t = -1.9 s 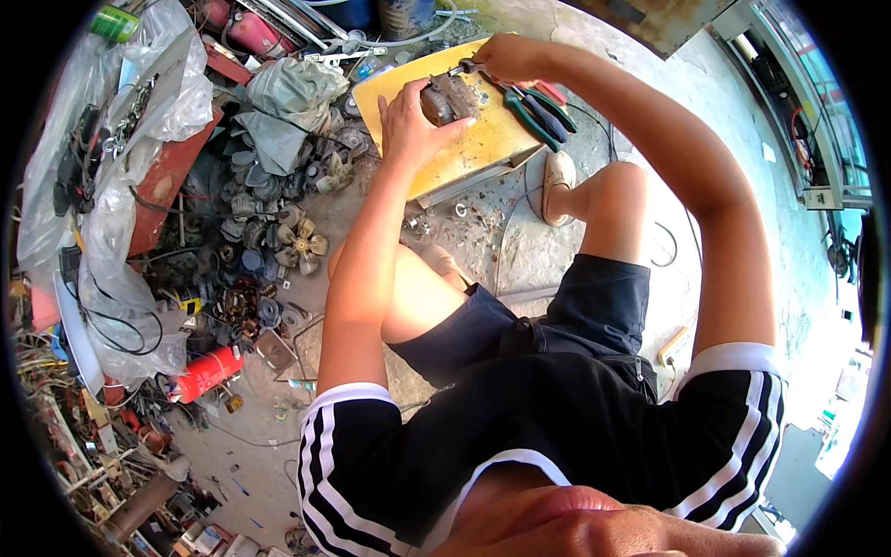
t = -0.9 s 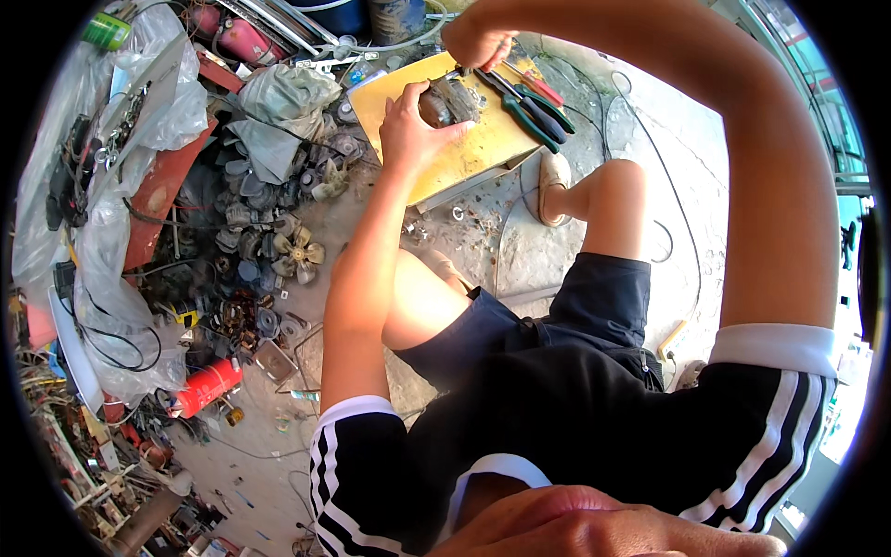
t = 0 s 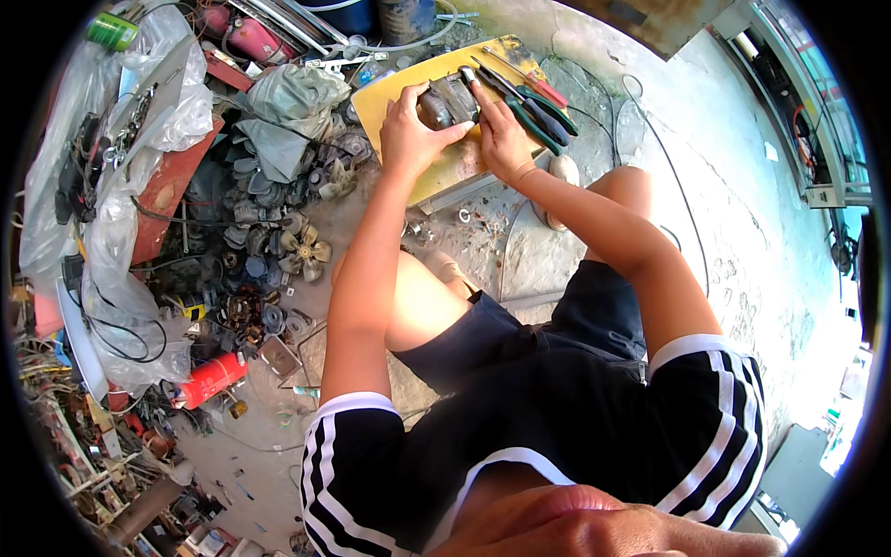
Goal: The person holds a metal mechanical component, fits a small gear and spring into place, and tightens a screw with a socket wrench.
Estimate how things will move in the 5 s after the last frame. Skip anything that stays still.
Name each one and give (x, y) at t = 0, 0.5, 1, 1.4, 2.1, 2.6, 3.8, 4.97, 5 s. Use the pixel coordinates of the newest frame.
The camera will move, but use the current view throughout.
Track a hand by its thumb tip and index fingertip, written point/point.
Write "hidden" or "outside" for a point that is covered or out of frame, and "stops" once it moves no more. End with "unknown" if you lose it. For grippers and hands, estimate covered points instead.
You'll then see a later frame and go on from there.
ratchet socket wrench: (475, 86) (486, 81) (468, 68) (471, 74) (502, 90) (486, 77) (515, 109) (501, 103) (501, 103)
right hand: (483, 121)/(476, 86) (504, 93)/(487, 80) (469, 63)/(471, 71) (491, 78)/(482, 76) (513, 107)/(505, 80) (502, 79)/(481, 72) (530, 130)/(521, 101) (530, 135)/(504, 103) (529, 134)/(503, 101)

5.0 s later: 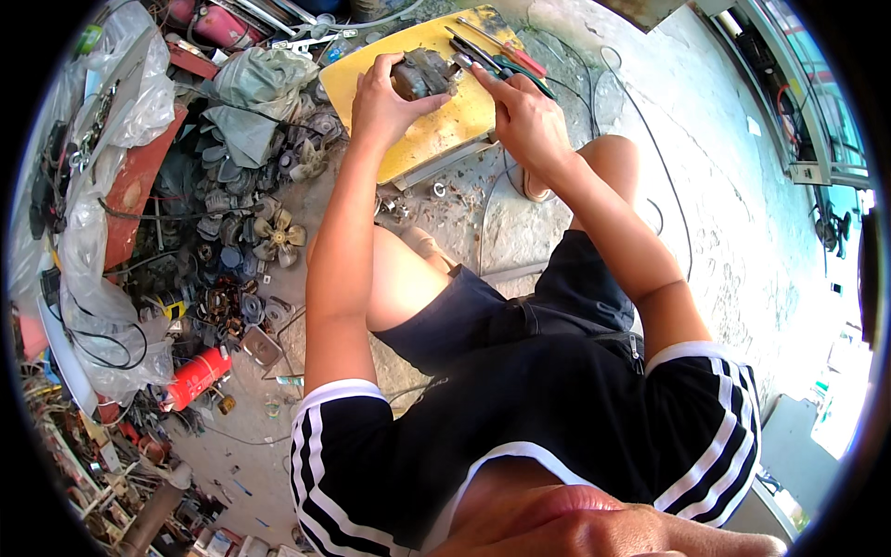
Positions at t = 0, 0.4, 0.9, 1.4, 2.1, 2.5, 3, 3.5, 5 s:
gray metal motor component: (423, 77) (425, 76) (424, 77) (423, 77) (428, 76) (429, 74) (430, 73) (443, 78) (442, 81)
ratchet socket wrench: (473, 70) (496, 65) (487, 86) (479, 75) (499, 73) (482, 78) (479, 73) (480, 68) (481, 77)
left hand: (450, 103)/(397, 58) (448, 103)/(396, 58) (448, 102)/(395, 59) (444, 102)/(397, 61) (444, 99)/(406, 55) (445, 98)/(409, 53) (448, 95)/(410, 53) (457, 31)/(437, 26) (437, 37)/(431, 30)
right hand: (503, 100)/(475, 68) (517, 95)/(499, 65) (502, 101)/(488, 77) (481, 76)/(501, 90) (472, 71)/(482, 83) (493, 90)/(492, 93) (496, 86)/(491, 89) (504, 83)/(504, 83) (496, 86)/(486, 89)

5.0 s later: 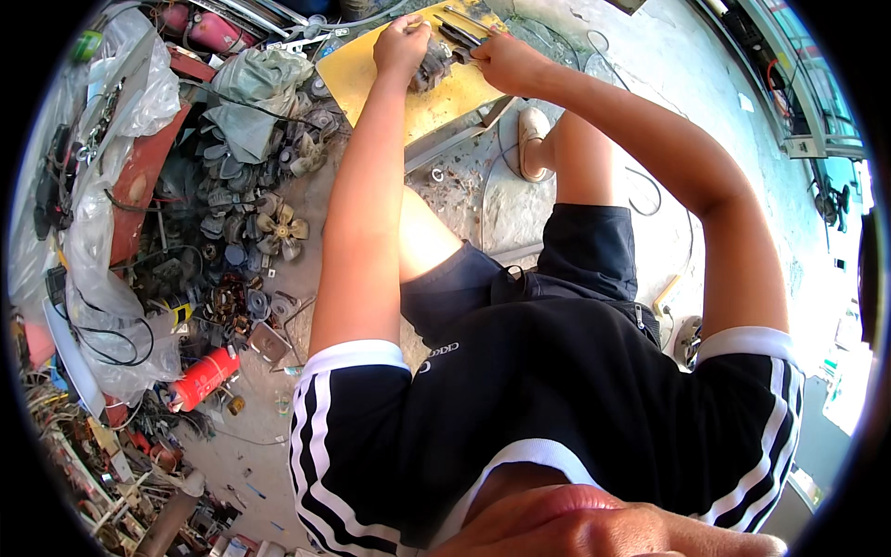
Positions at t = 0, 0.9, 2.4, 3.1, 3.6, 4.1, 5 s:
ratchet socket wrench: (469, 57) (466, 59) (475, 81) (488, 72) (486, 60) (487, 59) (480, 51)
left hand: (425, 25)/(419, 19) (421, 22)/(414, 14) (441, 23)/(416, 23) (431, 32)/(409, 27) (439, 53)/(412, 31) stops
right hand: (484, 64)/(475, 68) (478, 73)/(467, 64) (476, 94)/(478, 62) (494, 74)/(489, 82) (492, 62)/(500, 75) (484, 57)/(490, 70) (475, 47)/(490, 57)

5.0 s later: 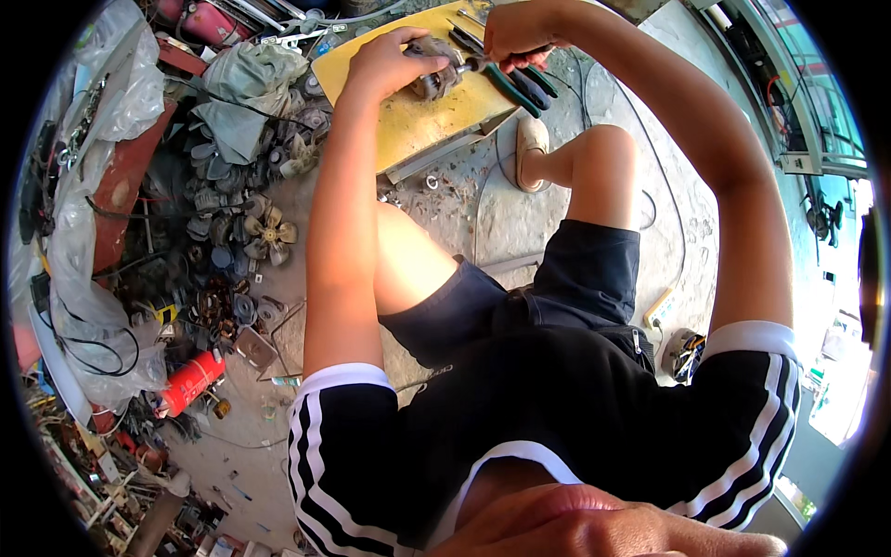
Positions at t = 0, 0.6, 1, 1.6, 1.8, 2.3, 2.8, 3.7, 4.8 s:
ratchet socket wrench: (490, 61) (490, 89) (508, 89) (493, 76) (491, 68) (485, 102) (501, 90) (486, 96) (461, 31)
left hand: (445, 66)/(422, 32) (444, 69)/(421, 35) (442, 72)/(418, 36) (431, 91)/(422, 36) (433, 87)/(421, 33) (433, 87)/(420, 35) (433, 86)/(419, 32) (433, 89)/(419, 35) (445, 89)/(398, 49)
right hand: (485, 56)/(500, 68) (491, 104)/(487, 79) (504, 100)/(505, 75) (502, 83)/(488, 77) (491, 62)/(494, 75) (477, 109)/(476, 87) (500, 99)/(496, 79) (486, 107)/(482, 94) (461, 34)/(473, 47)

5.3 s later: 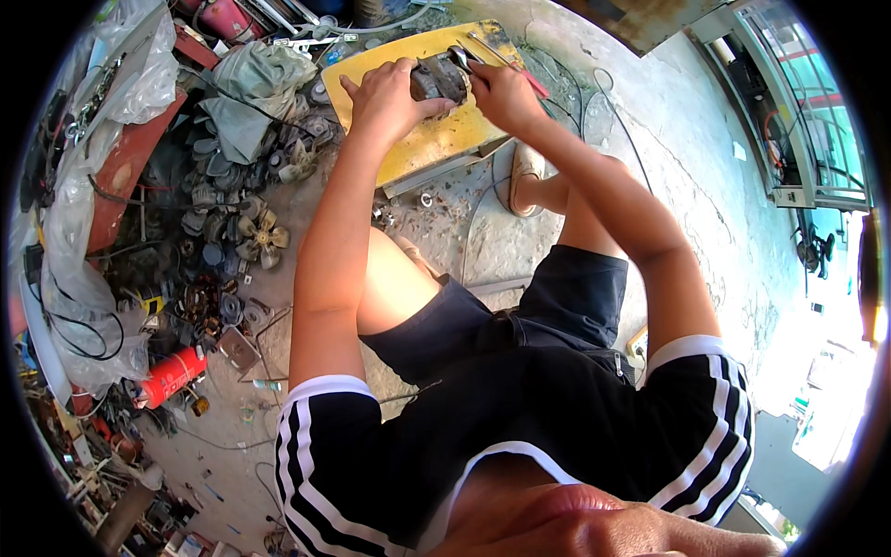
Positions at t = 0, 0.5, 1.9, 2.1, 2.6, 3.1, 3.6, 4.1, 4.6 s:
gray metal motor component: (439, 84) (438, 83) (426, 98) (427, 96) (428, 97) (432, 95) (439, 100) (425, 92) (420, 87)
ratchet socket wrench: (468, 68) (495, 111) (487, 119) (487, 119) (487, 131) (482, 125) (484, 124) (471, 119) (463, 120)
left hand: (450, 109)/(406, 64) (444, 111)/(413, 53) (434, 100)/(403, 77) (432, 99)/(400, 79) (437, 101)/(404, 73) (457, 94)/(413, 56) (469, 72)/(425, 63) (433, 61)/(410, 60) (428, 61)/(409, 56)
right hand: (470, 77)/(468, 65) (494, 119)/(491, 103) (491, 127)/(495, 144) (489, 129)/(497, 141) (491, 143)/(482, 122) (490, 135)/(473, 127) (490, 133)/(471, 129) (476, 126)/(463, 109) (468, 131)/(461, 114)

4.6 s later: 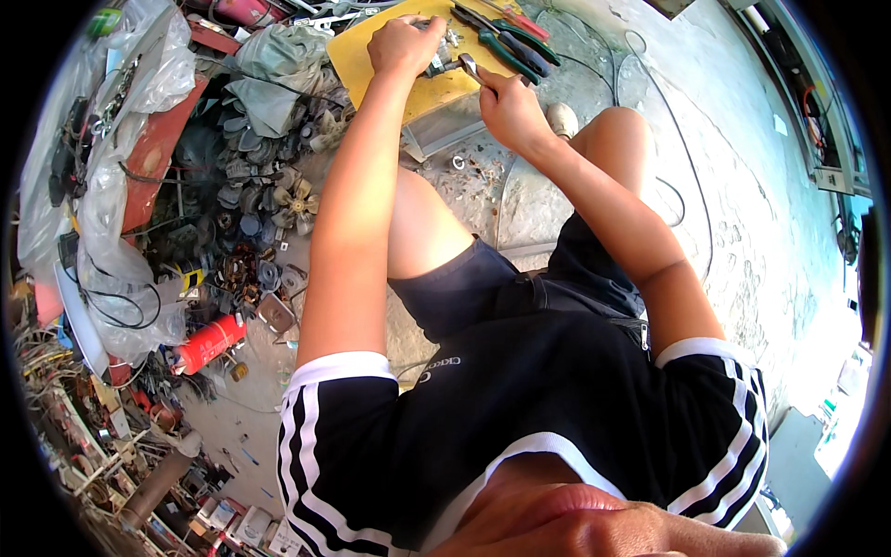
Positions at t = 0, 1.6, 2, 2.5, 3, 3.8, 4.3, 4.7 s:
gray metal motor component: (436, 50) (452, 63) (458, 76) (463, 85) (460, 81) (467, 80) (469, 79) (471, 74)
ratchet socket wrench: (479, 78) (492, 110) (491, 115) (499, 116) (495, 97) (502, 104) (497, 115) (492, 104)
left hand: (440, 24)/(423, 22) (469, 59)/(455, 39) (475, 76)/(460, 49) (485, 87)/(467, 56) (483, 81)/(459, 47) (487, 92)/(464, 44) (483, 81)/(463, 54) (483, 78)/(464, 55)
right hand: (485, 89)/(477, 73) (494, 137)/(494, 109) (498, 134)/(494, 110) (496, 117)/(490, 126) (473, 100)/(483, 103) (476, 105)/(481, 103) (483, 123)/(493, 118) (494, 146)/(494, 144)

